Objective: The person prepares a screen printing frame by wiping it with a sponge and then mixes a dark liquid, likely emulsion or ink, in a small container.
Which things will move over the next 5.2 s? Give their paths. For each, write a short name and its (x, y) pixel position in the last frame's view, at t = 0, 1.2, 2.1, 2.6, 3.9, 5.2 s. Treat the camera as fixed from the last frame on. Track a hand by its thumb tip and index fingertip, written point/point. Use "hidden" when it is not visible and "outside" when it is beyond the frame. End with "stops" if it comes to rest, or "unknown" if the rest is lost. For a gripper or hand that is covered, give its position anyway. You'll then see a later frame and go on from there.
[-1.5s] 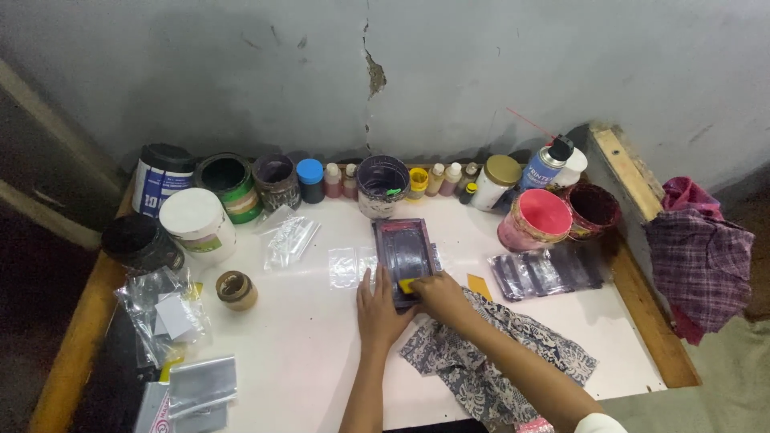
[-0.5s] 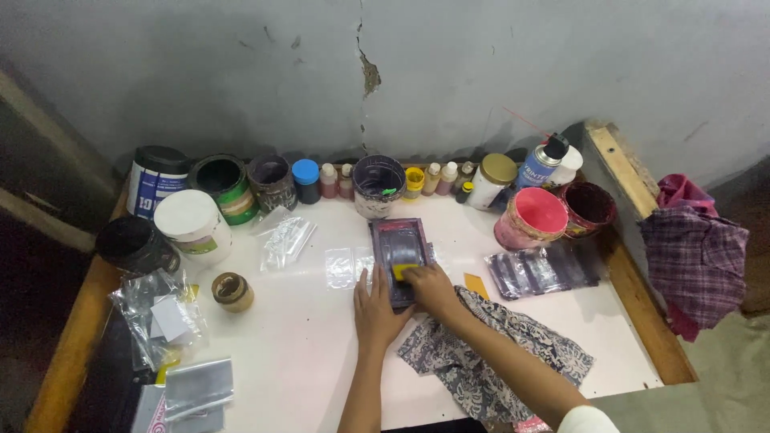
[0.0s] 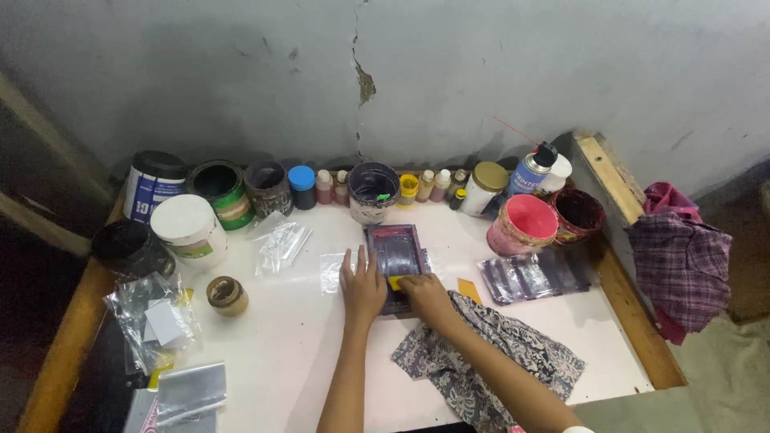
yellow squeegee: (398, 283) (392, 282) (391, 258) (398, 273) (394, 241) (400, 304)
right hand: (403, 288)/(398, 284) (399, 290)/(389, 284) (396, 263)/(387, 260) (402, 278)/(401, 276) (401, 245)/(396, 244) (407, 313)/(402, 307)

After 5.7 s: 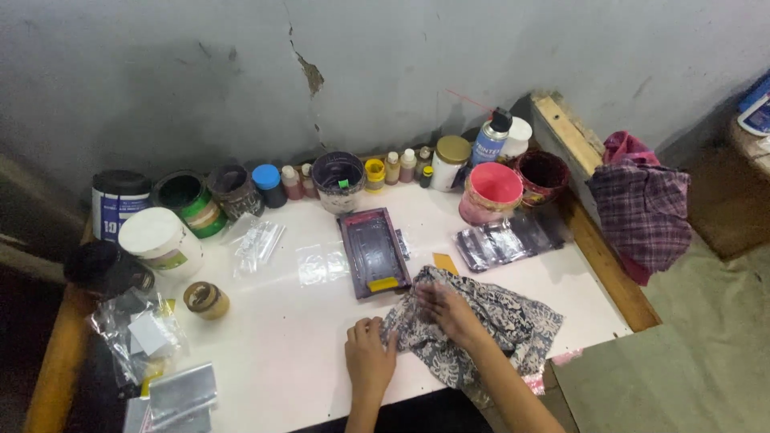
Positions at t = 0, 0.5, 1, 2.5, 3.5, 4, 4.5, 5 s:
black and white patterned cloth: (476, 325) (487, 326) (486, 328) (485, 329) (486, 331) (486, 331) (488, 329) (492, 328)
left hand: (395, 332)/(380, 320) (440, 318)/(450, 316) (443, 308)/(438, 313) (428, 310)/(433, 309) (436, 314)/(440, 318) (429, 307)/(434, 313) (434, 318)/(435, 328) (362, 282)/(350, 277)
right hand: (435, 285)/(418, 289) (457, 308)/(441, 310) (446, 318)/(435, 324) (438, 317)/(424, 316) (443, 310)/(431, 307) (441, 310)/(431, 311) (442, 312)/(435, 323) (425, 266)/(421, 252)

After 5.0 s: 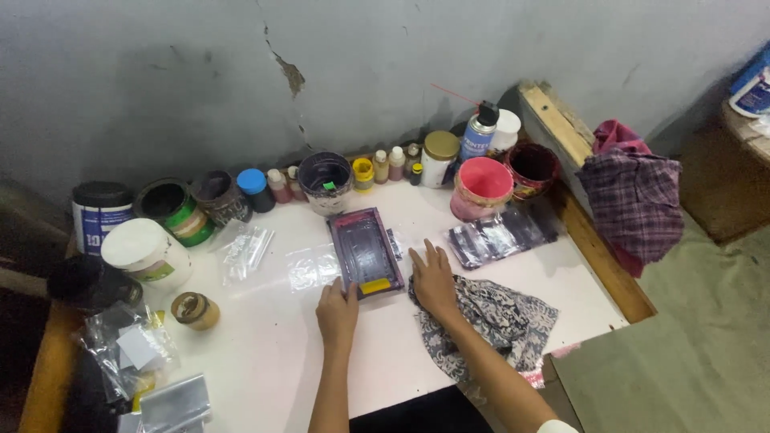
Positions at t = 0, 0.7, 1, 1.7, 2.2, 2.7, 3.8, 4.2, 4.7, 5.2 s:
small ink-stained screen printing frame: (366, 253) (366, 249) (365, 248) (329, 257) (341, 257) stops
yellow squeegee: (374, 286) (374, 286) (374, 286) (374, 286) (374, 286) (374, 286) (347, 291) (347, 282) (331, 237) (344, 279)
left hand: (352, 284)/(340, 280) (347, 282)/(343, 279) (346, 283)/(342, 279) (310, 291)/(306, 289) (321, 289)/(317, 286) (323, 289)/(315, 284) (354, 304)/(317, 264) stops
right hand: (416, 265)/(412, 252) (418, 271)/(412, 252) (418, 272)/(412, 252) (422, 271)/(419, 251) (422, 270)/(422, 251) (423, 269)/(423, 250) (351, 304)/(344, 286) (350, 287)/(344, 285) (334, 242)/(329, 240) (351, 292)/(344, 283)

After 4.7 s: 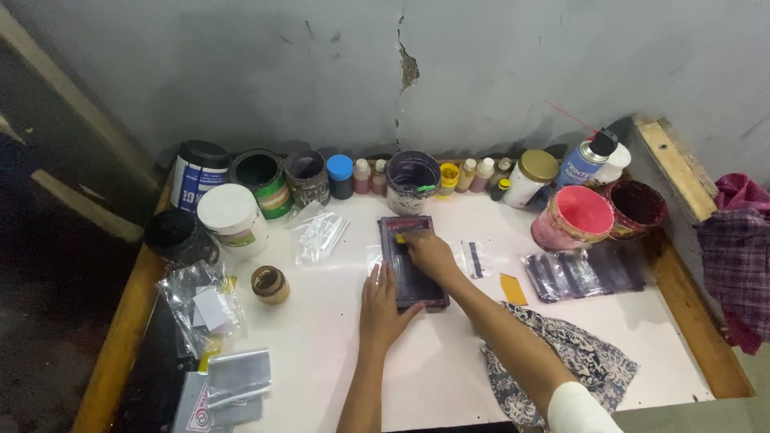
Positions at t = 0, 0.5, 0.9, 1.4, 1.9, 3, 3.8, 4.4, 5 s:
yellow squeegee: (403, 238) (413, 286) (407, 247) (395, 258) (421, 297) (420, 290) (410, 256) (409, 268) (388, 261)
right hand: (409, 245)/(404, 241) (418, 299)/(412, 288) (416, 252)/(413, 252) (411, 261)/(400, 259) (433, 292)/(416, 290) (419, 309)/(418, 291) (417, 264)/(408, 257) (421, 268)/(417, 266) (411, 272)/(395, 264)

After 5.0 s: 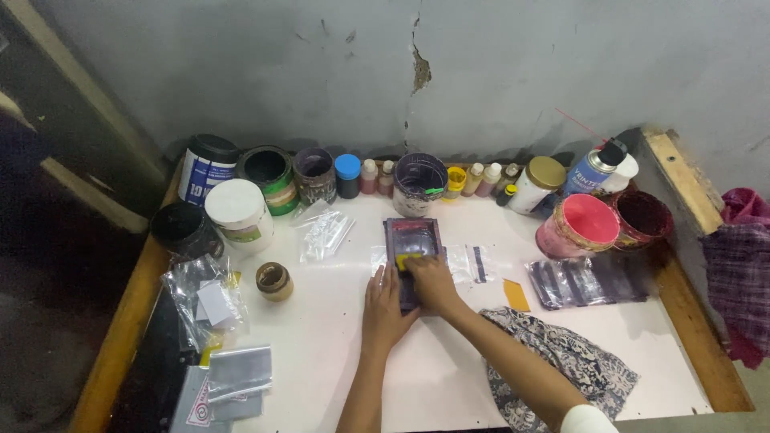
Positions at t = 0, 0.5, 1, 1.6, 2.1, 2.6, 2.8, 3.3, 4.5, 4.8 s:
yellow squeegee: (408, 261) (413, 278) (418, 242) (421, 287) (421, 287) (415, 237) (411, 245) (414, 284) (425, 288) (425, 247)
left hand: (422, 310)/(396, 269) (427, 308)/(398, 267) (430, 307)/(398, 268) (430, 310)/(394, 258) (392, 259)/(392, 239) stops
right hand: (415, 273)/(400, 265) (422, 282)/(416, 279) (426, 249)/(415, 246) (422, 308)/(422, 289) (426, 293)/(419, 286) (418, 239)/(410, 235) (417, 248)/(407, 244) (422, 291)/(415, 292) (435, 287)/(422, 285) (432, 251)/(420, 246)

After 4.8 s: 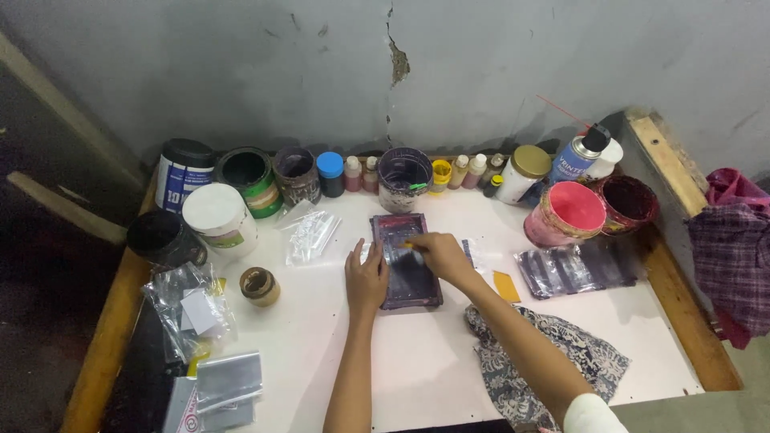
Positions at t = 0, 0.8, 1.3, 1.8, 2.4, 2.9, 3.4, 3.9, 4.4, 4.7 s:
small ink-stained screen printing frame: (405, 261) (404, 260) (405, 261) (402, 261) (406, 261) (406, 258) (407, 260) (405, 256) (380, 257) (374, 262)
yellow squeegee: (410, 244) (401, 283) (392, 231) (395, 263) (418, 302) (459, 320) stops
left hand: (382, 260)/(382, 241) (382, 261)/(382, 243) (380, 260)/(381, 242) (381, 261)/(380, 243) (384, 261)/(382, 242) (388, 280)/(370, 276) (386, 282)/(378, 276) (381, 283)/(373, 275) (355, 286)/(349, 279) (351, 287)/(344, 280)
right hand: (419, 247)/(407, 243) (415, 289)/(405, 287) (406, 234)/(392, 231) (410, 270)/(398, 266) (417, 304)/(407, 300) (480, 285)/(491, 265) (476, 288)/(485, 272) (476, 288)/(486, 272) (481, 287)/(489, 272) (489, 283)/(501, 273)

